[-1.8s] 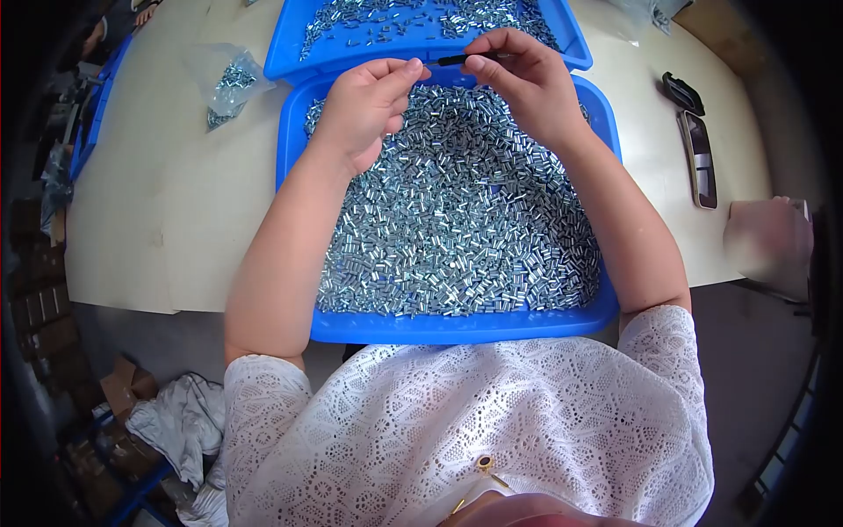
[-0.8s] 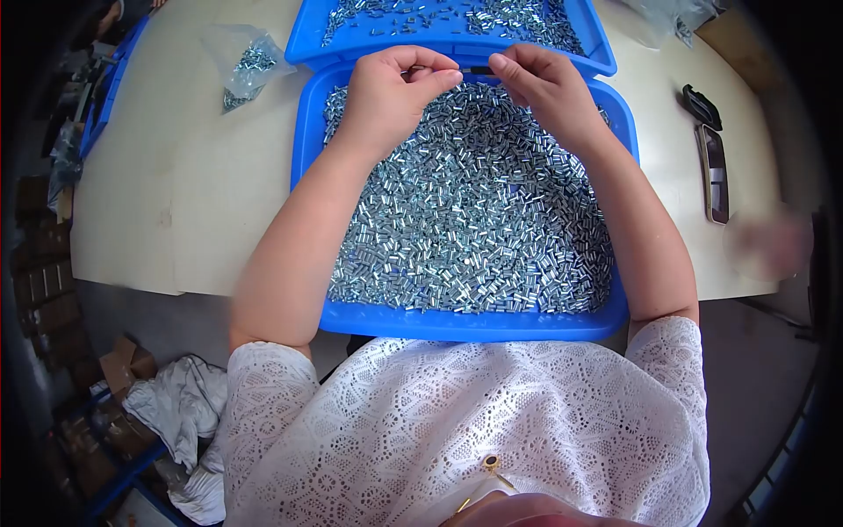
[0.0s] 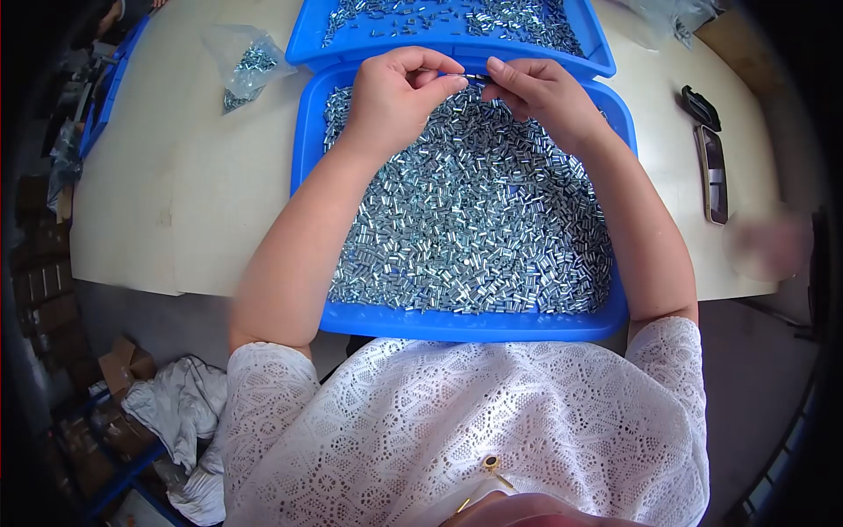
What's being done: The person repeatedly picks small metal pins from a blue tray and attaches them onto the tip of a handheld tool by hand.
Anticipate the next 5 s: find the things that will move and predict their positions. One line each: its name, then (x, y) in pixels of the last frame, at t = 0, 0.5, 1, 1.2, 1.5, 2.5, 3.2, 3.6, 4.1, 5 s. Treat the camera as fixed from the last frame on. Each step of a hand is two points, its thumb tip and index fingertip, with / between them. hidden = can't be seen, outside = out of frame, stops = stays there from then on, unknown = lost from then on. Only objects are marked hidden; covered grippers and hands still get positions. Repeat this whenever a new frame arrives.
left hand: (463, 84)/(456, 76) (462, 81)/(454, 76) (461, 78)/(451, 75) (463, 79)/(454, 78) (466, 80)/(455, 78) (448, 57)/(451, 70) (456, 70)/(453, 75) (461, 67)/(452, 80) (467, 77)/(450, 80) (462, 77)/(447, 85)
right hand: (486, 78)/(489, 89) (479, 79)/(482, 81) (480, 82)/(483, 73) stops

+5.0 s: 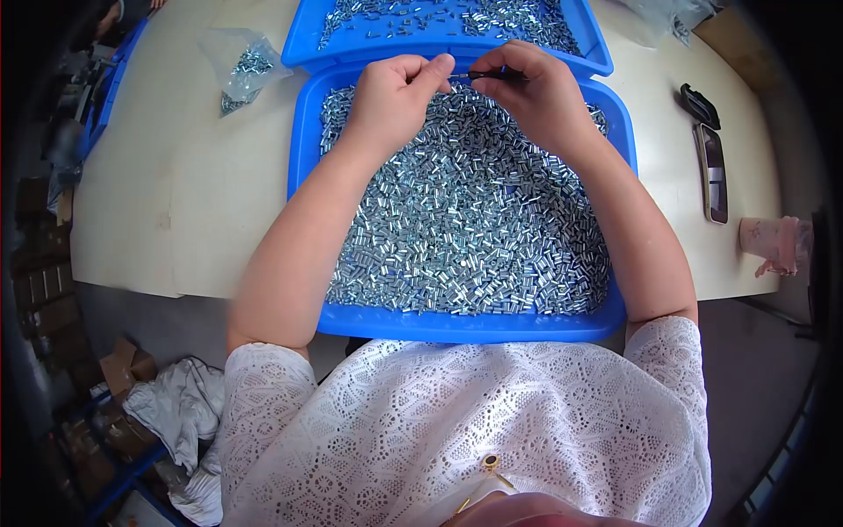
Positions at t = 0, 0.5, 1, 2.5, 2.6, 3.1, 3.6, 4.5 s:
black pen-shaped gauge tool: (499, 75) (501, 72) (509, 119) hidden hidden (482, 54) (487, 44) (482, 56)
left hand: (457, 78)/(442, 86) (440, 57)/(435, 84) (91, 125)/(206, 11) unknown
right hand: (480, 85)/(480, 69) (481, 82)/(483, 67) (511, 135)/(494, 99) outside/(405, 516) (437, 468)/(424, 463) (502, 70)/(475, 57) (488, 53)/(481, 38) (487, 62)/(475, 47)

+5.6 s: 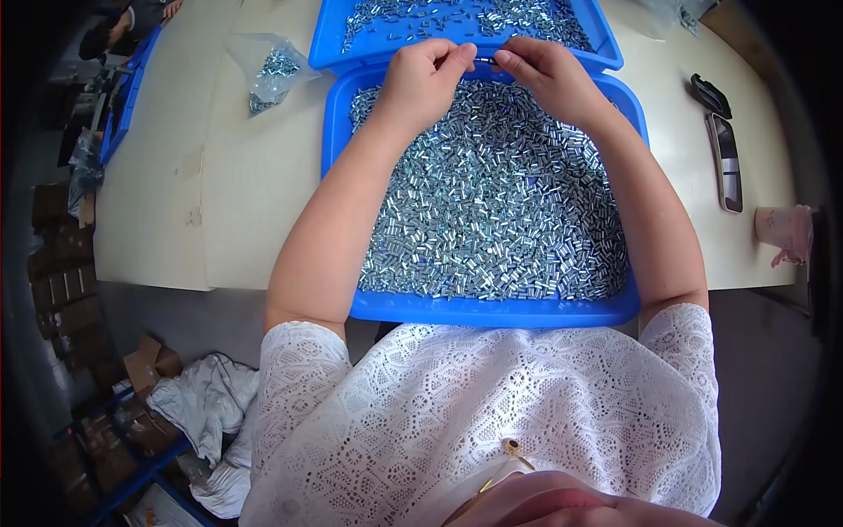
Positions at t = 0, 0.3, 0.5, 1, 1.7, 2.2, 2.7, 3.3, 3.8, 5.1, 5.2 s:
black pen-shaped gauge tool: (498, 61) (499, 64) (495, 65) (498, 63) (497, 63) (496, 59) (509, 60) (512, 58) (515, 56) (510, 35) (508, 35)

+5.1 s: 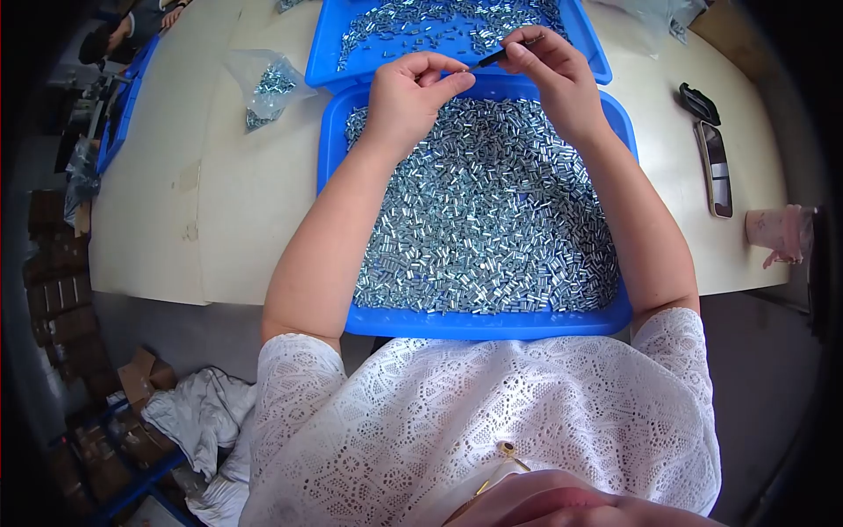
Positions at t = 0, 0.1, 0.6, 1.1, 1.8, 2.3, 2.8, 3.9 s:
black pen-shaped gauge tool: (502, 54) (499, 55) (497, 62) (496, 64) (516, 44) (467, 109) (502, 52) (485, 86)
left hand: (471, 82)/(465, 73) (470, 82)/(464, 73) (470, 86)/(461, 76) (468, 84)/(456, 74) (448, 67)/(474, 83) (406, 47)/(442, 42) (445, 69)/(470, 61) (455, 94)/(443, 94)
right hand: (515, 47)/(506, 43) (513, 49)/(504, 44) (510, 52)/(503, 54) (502, 51)/(508, 76) (527, 37)/(521, 55) (475, 117)/(465, 110) (512, 54)/(499, 52) (490, 85)/(499, 85)

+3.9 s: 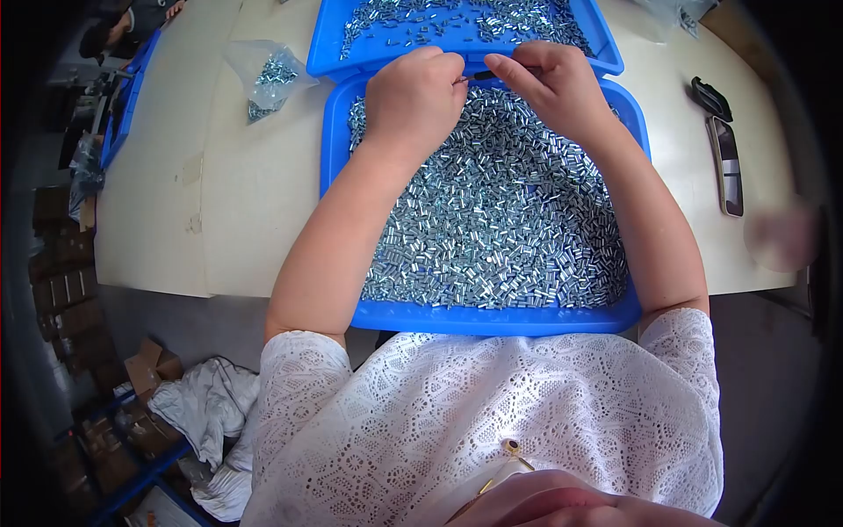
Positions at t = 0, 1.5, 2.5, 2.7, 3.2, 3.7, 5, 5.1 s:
black pen-shaped gauge tool: (493, 74) (498, 58) (499, 52) (503, 57) (495, 60) (501, 59) (508, 55) (499, 57)
left hand: (461, 83)/(449, 82) (466, 68)/(457, 61) (471, 68)/(460, 59) (470, 68)/(460, 59) (468, 75)/(458, 65) (473, 75)/(461, 64) stops
right hand: (497, 73)/(507, 73) (505, 52)/(501, 62) (511, 46)/(506, 48) (505, 42)/(503, 63) (502, 42)/(508, 71) (512, 40)/(507, 62) (505, 32)/(496, 65) (508, 40)/(502, 67)

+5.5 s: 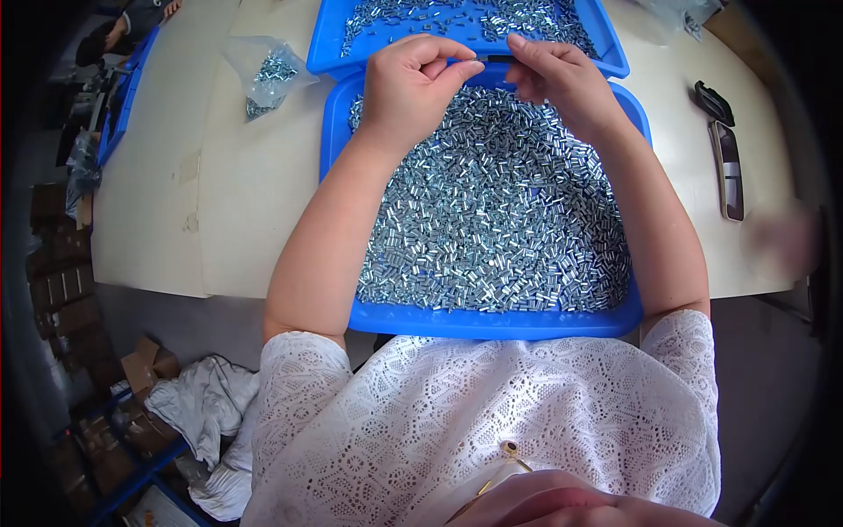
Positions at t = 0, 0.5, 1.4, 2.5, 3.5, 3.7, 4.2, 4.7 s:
left hand: (479, 69)/(465, 59) (476, 68)/(463, 59) (477, 64)/(460, 57) (465, 49)/(457, 61) (439, 64)/(446, 40) (437, 54)/(442, 37) (442, 52)/(448, 38) (444, 51)/(448, 41)
right hand: (518, 48)/(511, 64) (509, 44)/(510, 74) (521, 46)/(508, 40) (524, 45)/(508, 36) (520, 47)/(508, 35) (516, 50)/(504, 37) (502, 58)/(494, 42) (502, 63)/(493, 48)

